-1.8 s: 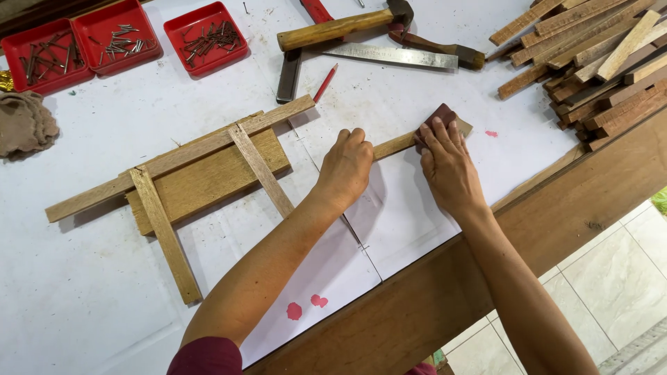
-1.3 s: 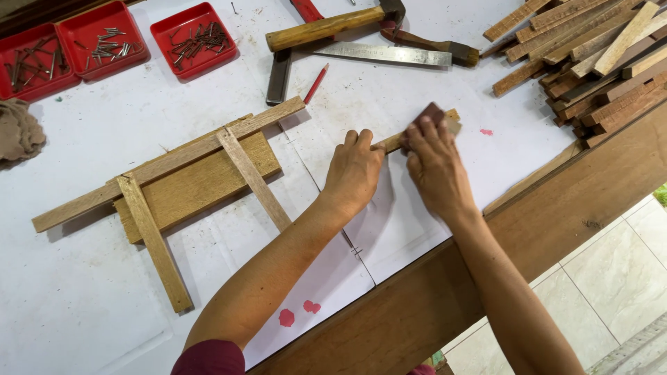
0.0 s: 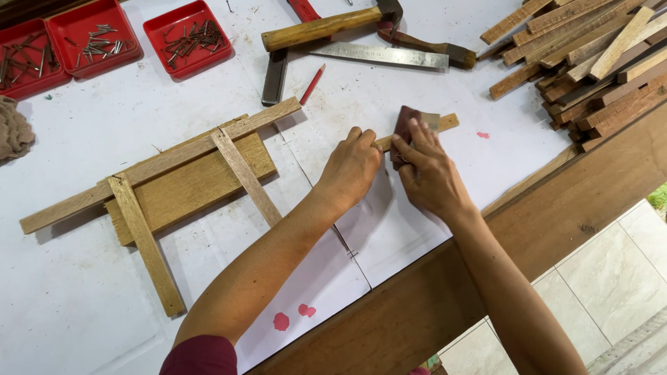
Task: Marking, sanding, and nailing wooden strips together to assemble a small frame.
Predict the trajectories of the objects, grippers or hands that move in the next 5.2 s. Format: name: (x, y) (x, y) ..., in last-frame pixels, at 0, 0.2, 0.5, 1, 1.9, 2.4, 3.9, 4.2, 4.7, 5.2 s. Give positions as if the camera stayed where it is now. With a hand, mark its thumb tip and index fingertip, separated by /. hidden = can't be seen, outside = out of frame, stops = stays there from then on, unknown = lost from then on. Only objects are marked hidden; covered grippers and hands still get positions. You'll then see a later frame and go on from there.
folded sandpaper: (414, 124) (446, 117) (417, 122) (443, 116) (418, 124) (401, 129) (460, 118) (447, 119) (437, 120) (434, 139)
short wooden strip: (392, 141) (408, 137) (395, 140) (415, 132) (421, 132) (427, 133) (424, 131) (419, 140) (459, 126) (453, 135)
left hand: (374, 157)/(368, 163) (373, 156)/(371, 158) (361, 158)/(366, 158) (370, 151)/(369, 153) (369, 143)/(368, 156) (373, 149)/(375, 150) (383, 141)/(384, 145) (389, 137)/(387, 148) (402, 139)/(422, 110) (394, 150)/(418, 127)
right hand: (408, 165)/(394, 137) (442, 152)/(428, 126) (415, 162)/(398, 137) (432, 151)/(427, 120) (408, 157)/(402, 133) (394, 165)/(383, 135) (453, 150)/(444, 127) (435, 155)/(428, 130) (421, 160)/(424, 121) (457, 137)/(454, 128)

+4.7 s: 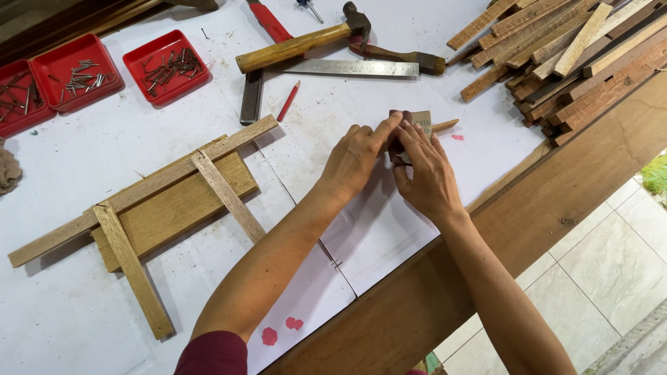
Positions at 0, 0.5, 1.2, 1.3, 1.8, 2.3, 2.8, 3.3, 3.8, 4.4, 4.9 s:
folded sandpaper: (413, 124) (413, 143) (407, 115) (403, 118) (389, 114) (326, 127) (258, 152) (239, 170) (149, 203) (110, 234) (84, 252)
short wooden strip: (435, 128) (431, 137) (353, 122) (350, 123) (337, 121) (350, 142) (294, 159) (235, 182) (196, 201) (146, 253) (132, 256)
left hand: (381, 145)/(397, 115) (376, 155)/(396, 131) (402, 159)/(407, 111) (411, 157)/(402, 116) (404, 149)/(393, 119) (339, 150)/(333, 144) (282, 174)/(267, 170) (265, 194)/(245, 186) (184, 220)/(158, 222) (155, 252)/(130, 255) (136, 267)/(103, 268)
right hand: (401, 164)/(400, 126) (435, 139)/(431, 130) (425, 139)/(425, 137) (424, 139)/(423, 137) (413, 136)/(410, 135) (385, 142)/(383, 143) (332, 153)/(330, 152) (284, 169)/(278, 170) (240, 186)/(229, 185) (165, 241)/(132, 234) (140, 251)/(128, 244)

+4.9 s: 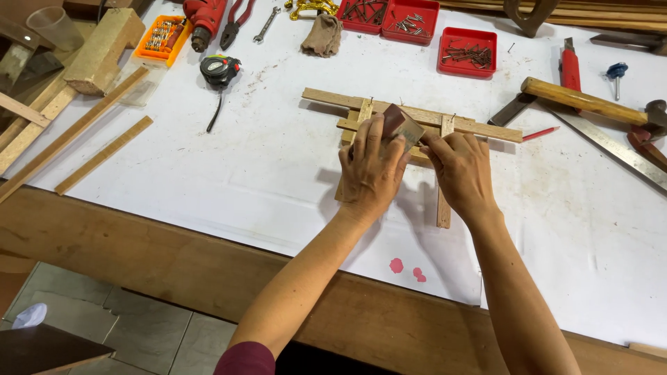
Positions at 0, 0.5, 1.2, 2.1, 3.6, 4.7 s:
folded sandpaper: (401, 125) (363, 115) (324, 121) (263, 117) (252, 142) (226, 150)
short wooden strip: (417, 149) (382, 135) (331, 137) (275, 132) (231, 131) (183, 150)
left hand: (408, 156)/(401, 142) (371, 143)/(363, 131) (334, 147)/(325, 136) (279, 141)/(267, 129) (229, 151)/(228, 126) (195, 154)/(194, 144)
right hand: (424, 150)/(424, 141) (409, 143)/(409, 138) (352, 144)/(358, 136) (311, 138)/(311, 131) (267, 131)/(240, 113) (239, 136)/(214, 123)

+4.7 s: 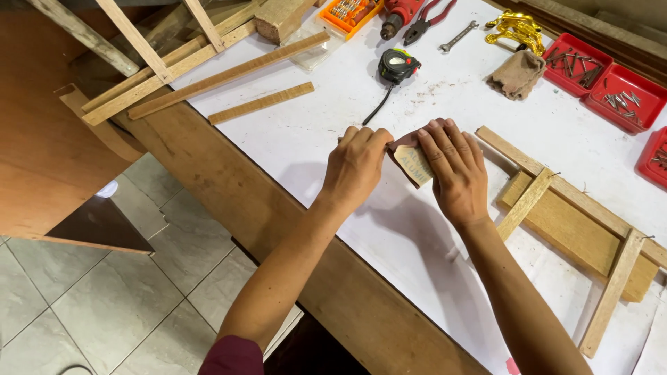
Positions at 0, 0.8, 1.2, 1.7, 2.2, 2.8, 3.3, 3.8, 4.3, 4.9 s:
folded sandpaper: (413, 159) (372, 143) (320, 122) (291, 97) (287, 91) (336, 91) (423, 102) (429, 114) (456, 110) (456, 110)
short wooden strip: (388, 148) (334, 135) (293, 120) (269, 98) (266, 94) (246, 98) stops
long wooden strip: (229, 75) (229, 75) (229, 75) (229, 75) (229, 75) (229, 75) (229, 75) (229, 75) (229, 75) (249, 90)
left hand: (381, 148)/(387, 139) (321, 143)/(322, 137) (281, 132)/(282, 119) (256, 111)/(259, 101) (255, 105)/(259, 102) (322, 102)/(337, 77) (402, 103)/(425, 86) (404, 112)/(429, 99) (330, 91)/(340, 74) (242, 109)/(248, 88)
right hand: (431, 151)/(421, 130) (392, 136)/(380, 117) (344, 116)/(326, 98) (318, 93)/(297, 75) (311, 98)/(292, 69) (362, 100)/(340, 65) (447, 109)/(434, 75) (452, 125)/(439, 88) (352, 84)/(337, 53) (273, 93)/(255, 82)

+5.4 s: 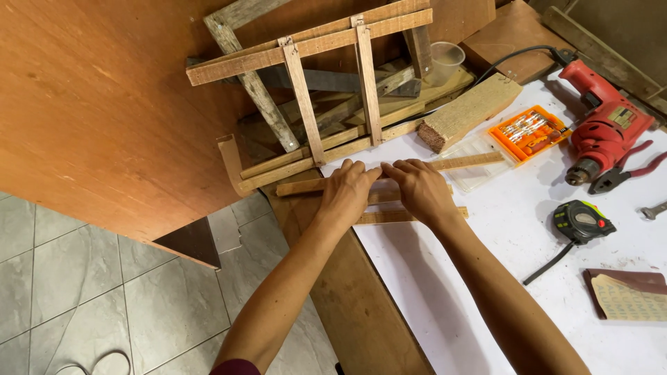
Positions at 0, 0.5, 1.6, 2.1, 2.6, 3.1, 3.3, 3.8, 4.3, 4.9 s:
long wooden strip: (386, 173) (466, 195) outside outside outside outside outside outside outside outside
left hand: (360, 185)/(378, 169) (426, 202)/(455, 190) outside outside outside outside outside outside outside outside
right hand: (404, 178)/(386, 164) (484, 212)/(466, 187) outside outside outside outside outside outside outside outside

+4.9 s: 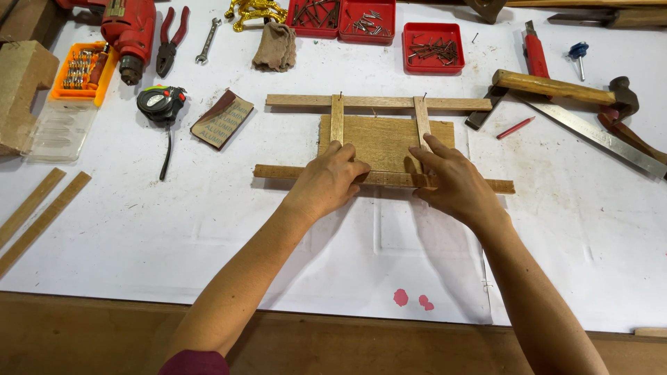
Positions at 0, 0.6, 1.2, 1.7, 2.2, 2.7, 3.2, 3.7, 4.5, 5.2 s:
long wooden strip: (384, 178) (384, 167) (380, 166) (371, 166) (347, 177) stops
metal try square: (573, 124) (573, 124) (573, 124) (573, 124) (573, 124) (573, 124) (584, 136) (612, 141) (627, 155) (665, 120)
left hand: (357, 192)/(365, 172) (357, 177)/(361, 165) (363, 178)/(363, 162) (428, 190)/(436, 174) (537, 192)/(549, 181) (569, 150)/(582, 146) (570, 145)/(574, 142) (587, 147)/(612, 138) (614, 161)/(600, 160) (639, 122)/(648, 106)
right hand: (418, 192)/(410, 148) (418, 178)/(416, 168) (414, 175)/(413, 161) (451, 196)/(449, 171) (564, 201)/(570, 181) (600, 167)/(614, 139) (600, 158)/(609, 137) (603, 160)/(625, 144) (626, 195)/(658, 187) (618, 181)/(628, 170)

